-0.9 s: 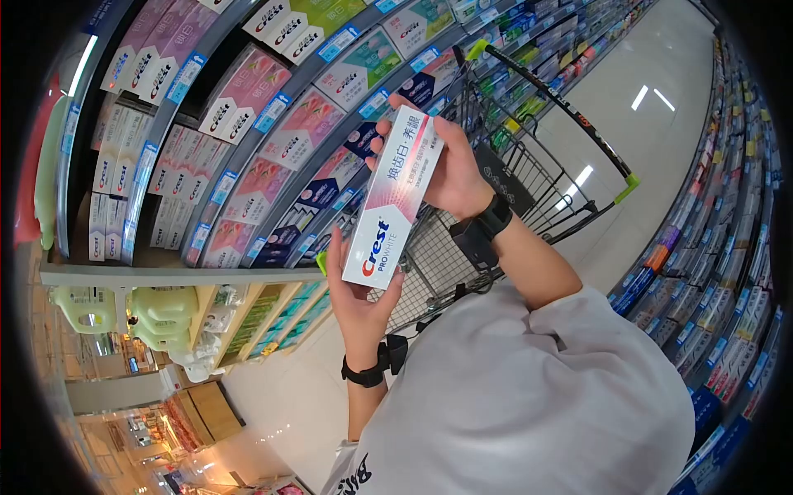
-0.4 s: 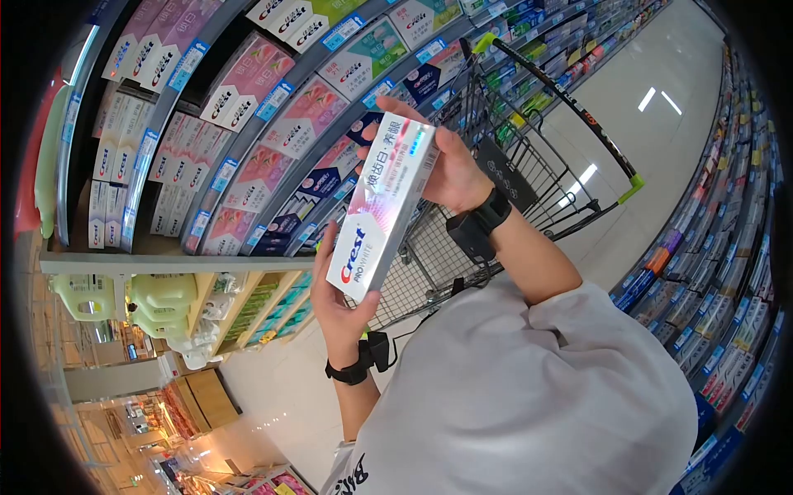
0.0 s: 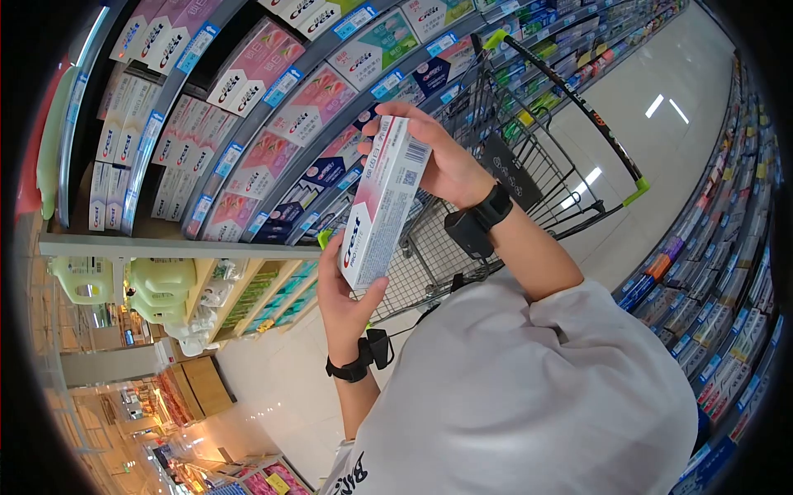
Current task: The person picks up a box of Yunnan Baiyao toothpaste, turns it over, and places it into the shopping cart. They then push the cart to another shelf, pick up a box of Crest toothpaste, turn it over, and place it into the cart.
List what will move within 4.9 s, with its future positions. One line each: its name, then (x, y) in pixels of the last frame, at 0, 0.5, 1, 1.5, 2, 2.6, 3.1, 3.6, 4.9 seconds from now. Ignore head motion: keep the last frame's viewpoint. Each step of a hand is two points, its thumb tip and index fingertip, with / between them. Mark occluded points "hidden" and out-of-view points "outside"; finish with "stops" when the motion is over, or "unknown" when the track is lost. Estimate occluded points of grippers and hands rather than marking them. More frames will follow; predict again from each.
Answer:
white and pink Crest toothpaste box: (384, 203) (371, 212) (362, 223) (366, 221) (360, 232) stops
left hand: (383, 278)/(340, 232) (375, 284)/(340, 245) (372, 287)/(349, 257) (366, 280)/(343, 257) (350, 291)/(345, 263) (362, 296)/(335, 267) (338, 294)/(338, 265) (356, 296)/(341, 266) (370, 287)/(337, 265)
right hand: (414, 120)/(377, 106) (397, 131)/(357, 127) (380, 140)/(354, 141) (369, 155)/(355, 149) (376, 175)/(342, 146) (369, 180)/(345, 157) (374, 172)/(350, 160) (374, 167)/(355, 162) (369, 177)/(358, 165)

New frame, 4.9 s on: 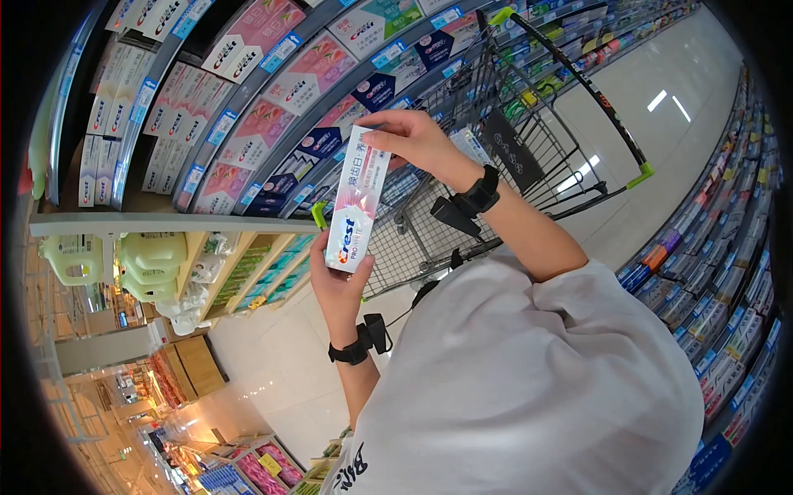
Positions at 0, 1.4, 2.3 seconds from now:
white and pink Crest toothpaste box: (358, 199) (347, 214) (344, 183)
left hand: (366, 256)/(331, 232) (374, 247)/(337, 223) (312, 224)/(279, 200)
right hand: (369, 137)/(357, 126) (373, 240)/(316, 196) (398, 158)/(389, 140)

